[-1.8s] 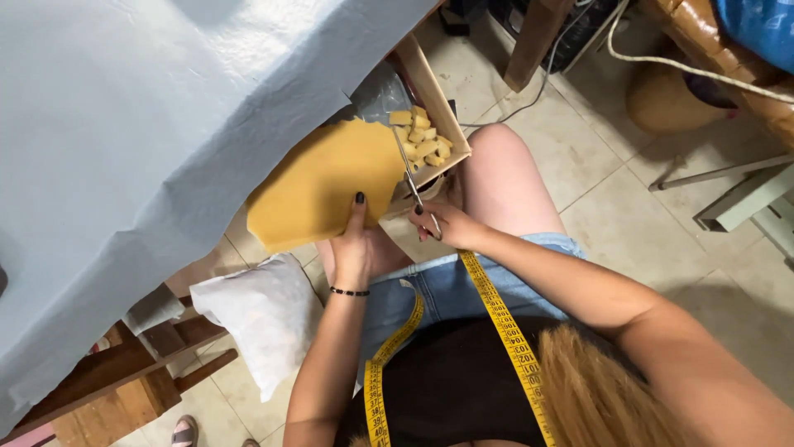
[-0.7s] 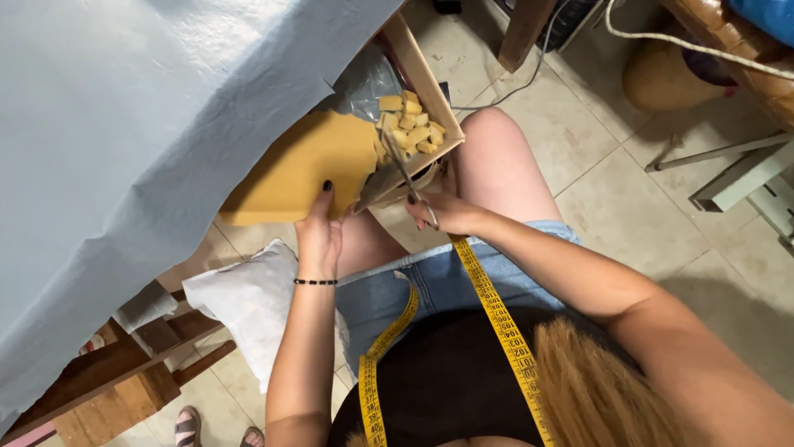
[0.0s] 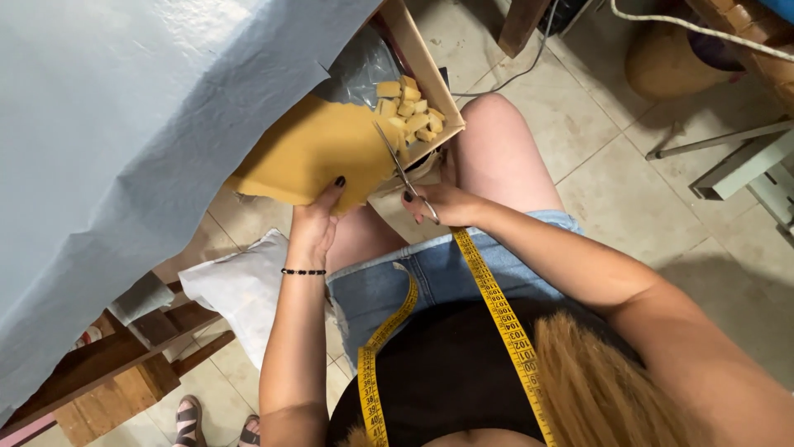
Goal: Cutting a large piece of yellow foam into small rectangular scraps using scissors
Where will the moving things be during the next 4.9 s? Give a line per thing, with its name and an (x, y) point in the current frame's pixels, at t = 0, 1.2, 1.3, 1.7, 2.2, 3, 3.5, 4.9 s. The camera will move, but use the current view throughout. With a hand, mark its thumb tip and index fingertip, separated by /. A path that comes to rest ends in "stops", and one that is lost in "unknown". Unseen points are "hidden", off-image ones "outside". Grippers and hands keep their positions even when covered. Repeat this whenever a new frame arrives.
large yellow foam sheet: (316, 151) (325, 156) (324, 152) (326, 148) (324, 159) (337, 154) (299, 156) (325, 161)
metal scissors: (402, 174) (400, 180) (399, 172) (407, 168) (408, 160) (406, 156) (401, 181) (402, 173)
left hand: (346, 176)/(329, 158) (344, 189)/(330, 164) (349, 187)/(332, 159) (351, 183)/(335, 157) (355, 192)/(337, 166) (367, 189)/(351, 168) (313, 162)/(296, 151) (382, 173)/(366, 165)
right hand: (397, 199)/(417, 218) (392, 204)/(412, 216) (392, 199)/(412, 214) (399, 188)/(414, 210) (402, 175)/(417, 200) (402, 179)/(418, 204) (396, 206)/(412, 224) (392, 200)/(408, 212)

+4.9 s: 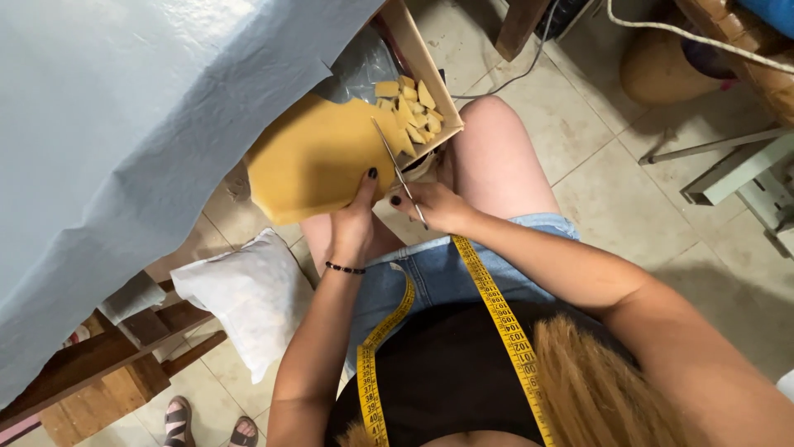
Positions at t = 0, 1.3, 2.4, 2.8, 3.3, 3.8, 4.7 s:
large yellow foam sheet: (320, 158) (319, 170) (319, 170) (319, 170) (319, 170) (319, 170) (329, 171)
metal scissors: (398, 171) (407, 182) (405, 146) (411, 148) (403, 154) (405, 134) (419, 126)
small yellow foam strip: hidden (407, 149) (396, 116) (393, 118) (390, 109) hidden hidden
left hand: (377, 171)/(362, 162) (390, 141)/(393, 137) (377, 126)/(377, 109) (384, 122)/(384, 109) (379, 118)/(378, 103) (375, 109)/(378, 100) (323, 189)/(268, 165)
right hand: (388, 198)/(404, 210) (412, 194)/(415, 198) (400, 171)/(413, 196) (405, 169)/(415, 192) (397, 174)/(408, 201) (397, 155)/(413, 179) (412, 139)/(408, 172)

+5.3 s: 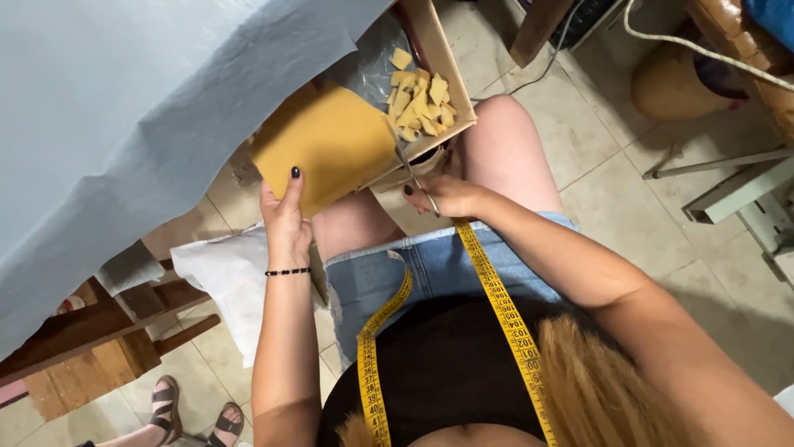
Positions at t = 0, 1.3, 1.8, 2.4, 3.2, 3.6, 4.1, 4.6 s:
large yellow foam sheet: (323, 144) (321, 128) (347, 143) (339, 142) (356, 171) (372, 155) (342, 153) (359, 161)
metal scissors: (408, 169) (408, 158) (412, 148) (410, 150) (423, 137) (444, 109) (411, 153) (412, 159)
left hand: (295, 165)/(279, 162) (301, 150)/(285, 149) (359, 169)/(324, 156) (338, 164)/(313, 160) (338, 212)/(346, 207) (301, 183)/(304, 159) (337, 132)/(317, 122) (359, 144)/(332, 129)
right hand: (403, 196)/(417, 209) (401, 181)/(415, 208) (401, 166)/(415, 194) (403, 167)/(416, 191) (415, 158)/(412, 177) (403, 157)/(406, 148) (407, 175)/(413, 197) (400, 176)/(414, 195)

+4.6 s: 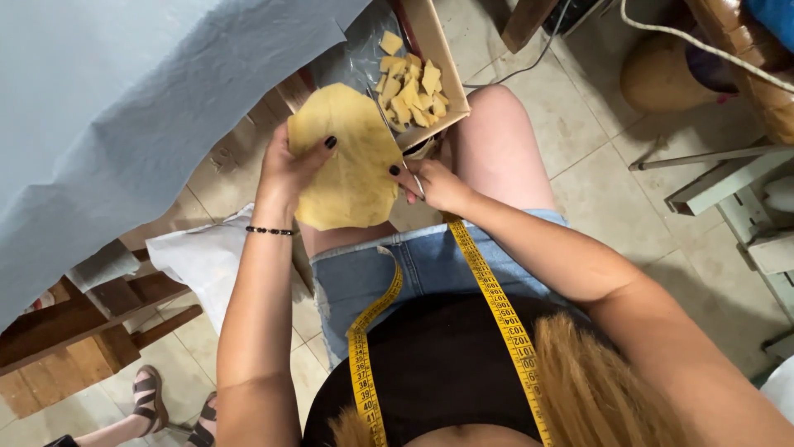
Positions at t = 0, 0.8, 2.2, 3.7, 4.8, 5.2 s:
large yellow foam sheet: (344, 156) (331, 151) (309, 143) (313, 155) (291, 143) (307, 141)
metal scissors: (399, 154) (398, 170) (392, 149) (389, 170) (386, 174) (385, 159)
left hand: (344, 139)/(314, 122) (329, 146)/(303, 125) (328, 155)/(299, 142) (322, 168)/(300, 149) (305, 152)/(280, 142) (331, 159)/(308, 142)
right hand: (388, 171)/(402, 192) (386, 181)/(404, 202) (387, 175)/(403, 196) (386, 193)/(406, 209) (385, 200)/(400, 208) (381, 189)/(400, 205)

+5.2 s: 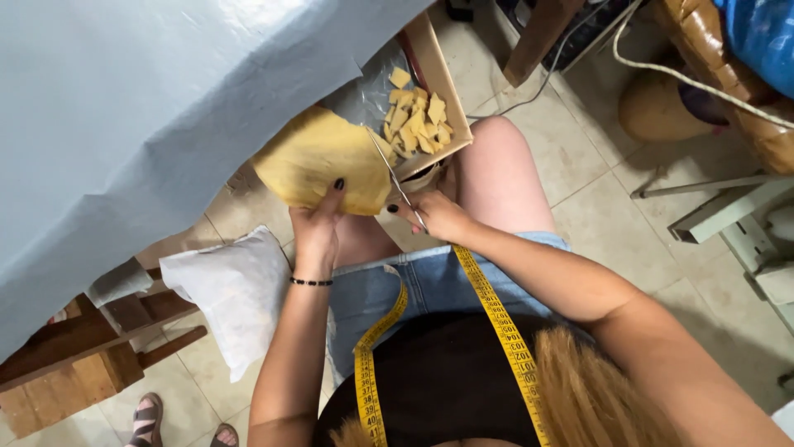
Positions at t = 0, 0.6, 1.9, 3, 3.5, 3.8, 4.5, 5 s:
large yellow foam sheet: (323, 160) (328, 170) (349, 188) (340, 178) (342, 187) (337, 180) (324, 187) (326, 175)
metal scissors: (395, 179) (398, 184) (429, 141) (419, 140) (423, 142) (432, 134) (397, 179) (398, 177)
left hand: (344, 176)/(323, 161) (351, 192)/(331, 178) (312, 195)/(289, 164) (375, 164)/(375, 151) (395, 227)/(380, 175) (377, 176)/(374, 166) (358, 163)/(362, 159) (359, 162)/(368, 162)
right hand: (390, 206)/(408, 223) (393, 204)/(414, 225) (403, 195)/(402, 177) (396, 179)/(396, 173) (403, 178)/(402, 172) (410, 164)/(410, 173) (392, 204)/(418, 224) (398, 206)/(420, 224)

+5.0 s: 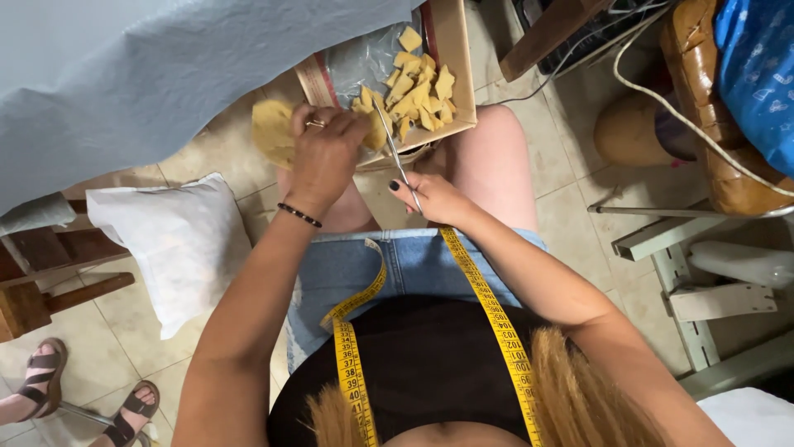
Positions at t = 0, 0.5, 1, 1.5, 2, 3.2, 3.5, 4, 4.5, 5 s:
metal scissors: (393, 151) (399, 149) (401, 150) (393, 155) (396, 156) (397, 155) (394, 153) (398, 146) (399, 148) (409, 145)
left hand: (358, 126)/(367, 128) (358, 117)/(364, 118) (353, 140)/(357, 110) (362, 156)/(359, 120) (371, 156)/(363, 115) (373, 149)/(331, 77) (367, 122)/(343, 75) (348, 101)/(323, 70) (356, 153)/(356, 127) (354, 152)/(356, 126)
right hand: (389, 182)/(406, 205) (388, 174)/(409, 201) (398, 178)/(410, 199) (387, 187)/(405, 194) (390, 185)/(415, 207) (390, 178)/(402, 194) (383, 175)/(399, 192) (389, 171)/(411, 193) (388, 172)/(411, 200) (404, 170)/(421, 194)

